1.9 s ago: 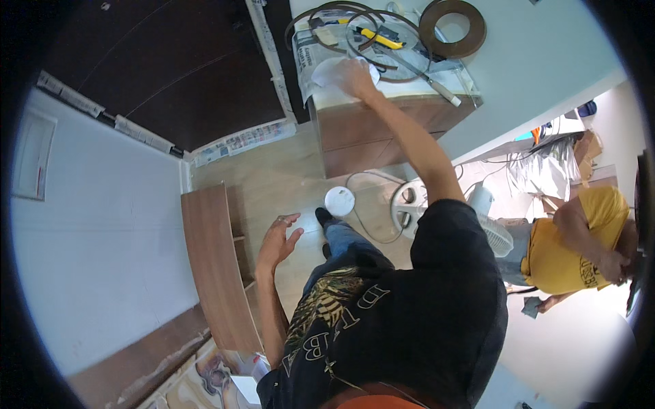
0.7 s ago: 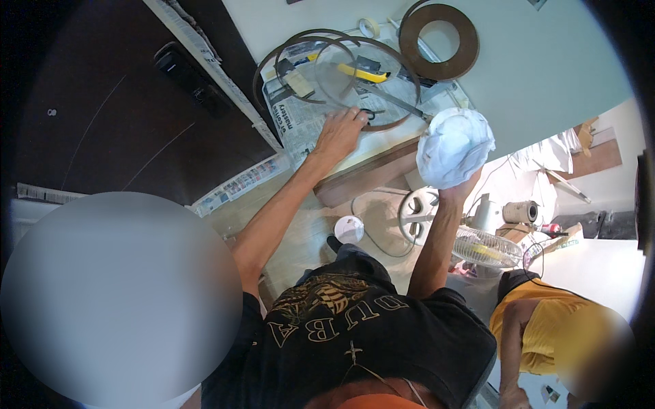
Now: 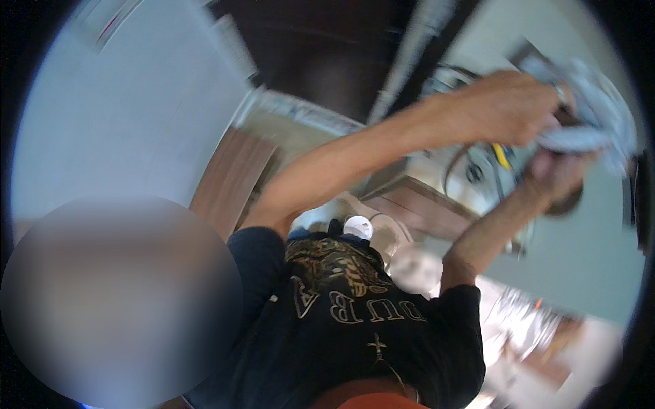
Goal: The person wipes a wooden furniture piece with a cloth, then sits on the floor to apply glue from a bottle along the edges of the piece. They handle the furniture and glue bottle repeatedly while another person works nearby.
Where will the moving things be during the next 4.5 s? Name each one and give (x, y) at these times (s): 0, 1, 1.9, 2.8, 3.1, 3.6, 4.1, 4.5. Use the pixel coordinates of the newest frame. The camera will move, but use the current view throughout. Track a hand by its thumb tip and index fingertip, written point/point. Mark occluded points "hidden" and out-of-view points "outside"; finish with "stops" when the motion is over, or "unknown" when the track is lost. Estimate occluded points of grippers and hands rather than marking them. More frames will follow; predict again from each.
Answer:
white cloth: (594, 107) (137, 103) (195, 102) (222, 120) (230, 51) outside (245, 105) (211, 222)
brown edge banding strip: (566, 117) (158, 124) (187, 166) (211, 178) (208, 159) (207, 188) (197, 246) (156, 189)
left hand: (552, 129)/(556, 113) (127, 251)/(116, 245) (219, 282)/(227, 288) (207, 250)/(217, 258) (212, 278)/(220, 285) (214, 300)/(222, 307) (199, 263)/(210, 252) (221, 233)/(226, 227)
right hand: (596, 147)/(590, 121) (114, 100)/(126, 90) (188, 96)/(191, 87) (215, 112)/(219, 103) (233, 42)/(222, 35) outside (236, 95)/(257, 98) (206, 221)/(213, 217)

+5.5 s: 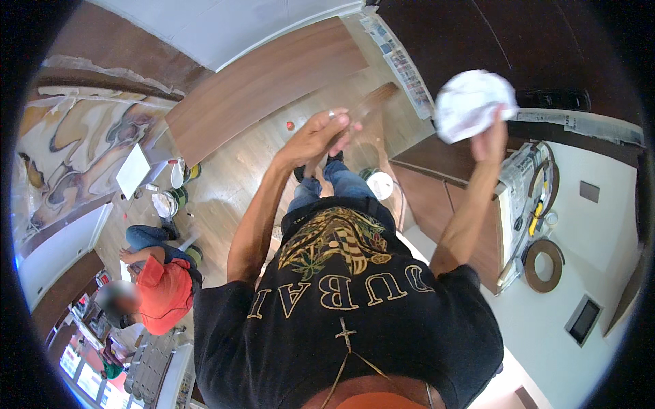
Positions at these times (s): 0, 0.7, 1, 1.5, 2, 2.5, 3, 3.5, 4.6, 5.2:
white cloth: (473, 103) (395, 94) (443, 74) (527, 50) (603, 146) (545, 227) hidden hidden hidden hidden
brown edge banding strip: (377, 98) (438, 77) (423, 103) (447, 115) (420, 146) (292, 106) (228, 141) (241, 123) (267, 110) (277, 100)
glue bottle with red cap: (290, 125) (290, 125) (290, 125) (290, 125) (290, 125) (290, 125) (290, 125) (290, 125) (290, 130) (329, 109)
left hand: (346, 115)/(356, 131) (377, 126)/(376, 137) (382, 137)/(380, 152) (361, 170)/(357, 186) (281, 188)/(278, 200) (283, 113)/(259, 126) (259, 112)/(253, 109) (234, 131)/(235, 123) (242, 121)/(243, 113) (257, 106)/(258, 98)
right hand: (499, 103)/(484, 93) (405, 87)/(399, 88) (451, 69)/(455, 68) (535, 58)/(538, 43) (621, 157)/(629, 156) (564, 220)/(569, 226) (345, 91)/(345, 89) (298, 83)/(314, 69) (299, 128)/(289, 132) (340, 109)/(334, 106)

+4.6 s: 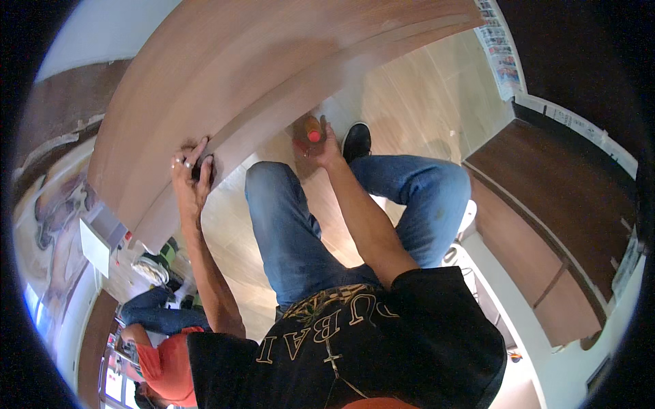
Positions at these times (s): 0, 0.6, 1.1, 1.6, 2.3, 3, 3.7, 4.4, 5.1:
brown edge banding strip: (261, 115) (282, 95) (309, 86) (308, 87) (309, 84) stops
glue bottle with red cap: (312, 129) (401, 101) (542, 38) (526, 30) (517, 14) outside (516, 2) (515, 12) (509, 4)
left hand: (209, 156)/(206, 138) (233, 121)/(229, 100) (300, 113)/(298, 82) (292, 109)/(300, 83) (290, 113)/(299, 83) (293, 114)/(301, 84) stops
right hand: (327, 121)/(307, 127) (418, 96)/(406, 88) (546, 32)/(539, 25) (526, 24)/(524, 19) (514, 7)/(513, 5) outside outside/(525, 2) (497, 6)/(525, 10) outside

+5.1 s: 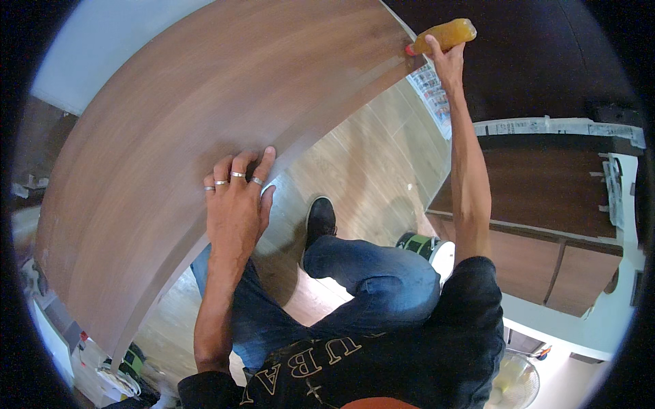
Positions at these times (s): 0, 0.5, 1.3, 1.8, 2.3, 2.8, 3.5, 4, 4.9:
glue bottle with red cap: (443, 36) (428, 33) (438, 43) (415, 41) (433, 46) (403, 51) (400, 52) (414, 54) (382, 54)
right hand: (423, 37)/(443, 32) (411, 40)/(433, 30) (418, 45)/(437, 38) (398, 48)/(419, 34) (411, 50)/(429, 41) (388, 63)/(410, 46) (381, 64)/(403, 45) (387, 64)/(410, 47) (362, 73)/(381, 50)

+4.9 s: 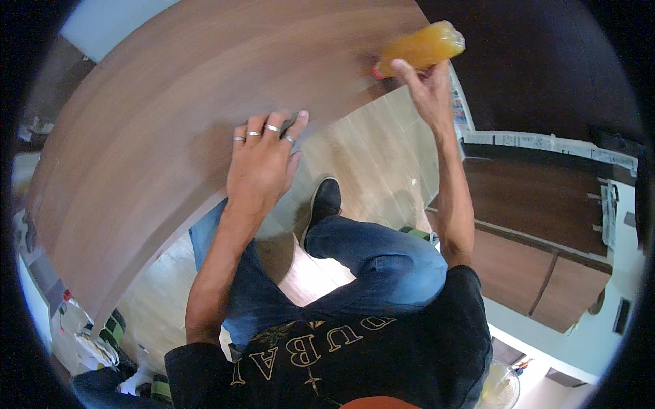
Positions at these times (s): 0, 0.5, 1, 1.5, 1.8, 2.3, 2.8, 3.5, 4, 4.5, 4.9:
brown edge banding strip: (310, 115) (315, 115) (312, 115) (316, 115) (317, 115) (313, 113) (296, 121) (302, 124) (302, 127) (291, 122) (263, 147)
glue bottle with red cap: (422, 49) (440, 60) (421, 52) (422, 52) (429, 60) (473, 56) (419, 75) (427, 63) (408, 67) (409, 63) (401, 67)
left hand: (295, 154)/(305, 115) (296, 153)/(305, 114) (297, 154)/(308, 114) (299, 155)/(310, 114) (299, 155)/(306, 115) (299, 155)/(311, 119) (300, 154)/(309, 122) (302, 150)/(310, 120) (304, 151)/(312, 119) (298, 157)/(303, 125) (262, 175)/(265, 148)
right hand: (402, 62)/(421, 46) (414, 66)/(435, 54) (396, 65)/(418, 50) (394, 63)/(416, 48) (398, 69)/(420, 54) (477, 51)/(468, 45) (407, 74)/(419, 66) (388, 70)/(416, 58) (376, 76)/(405, 59) (378, 75)/(413, 59) (363, 81)/(400, 60)

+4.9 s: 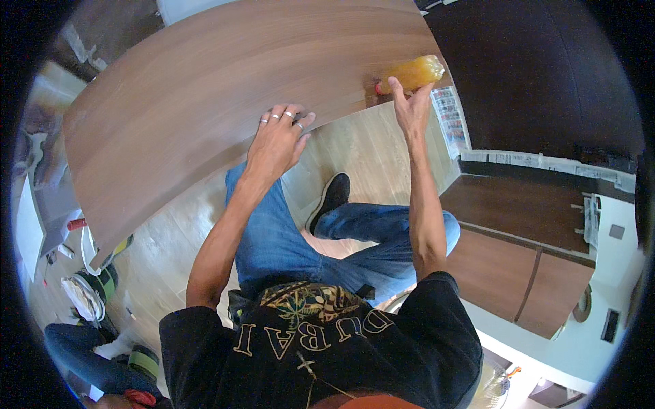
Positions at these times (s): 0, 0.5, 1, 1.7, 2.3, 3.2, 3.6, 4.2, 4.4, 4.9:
brown edge banding strip: (309, 116) (307, 116) (308, 117) (298, 119) (284, 123) (282, 125) (283, 126) (280, 126) (276, 128) (276, 129)
glue bottle with red cap: (412, 75) (387, 79) (410, 79) (398, 73) (380, 80) (363, 85) (358, 86) (355, 85) (370, 83) (358, 92)
left hand: (303, 137)/(310, 116) (305, 137)/(312, 116) (305, 137)/(313, 115) (300, 136)/(302, 120) (278, 150)/(281, 130) stops
right hand: (385, 81)/(412, 71) (371, 87)/(392, 77) (382, 85)/(405, 76) (370, 81)/(396, 70) (354, 92)/(379, 79) (338, 98)/(361, 83) (330, 102)/(355, 85) (328, 98)/(354, 83) (337, 96)/(361, 84) (335, 104)/(361, 87)

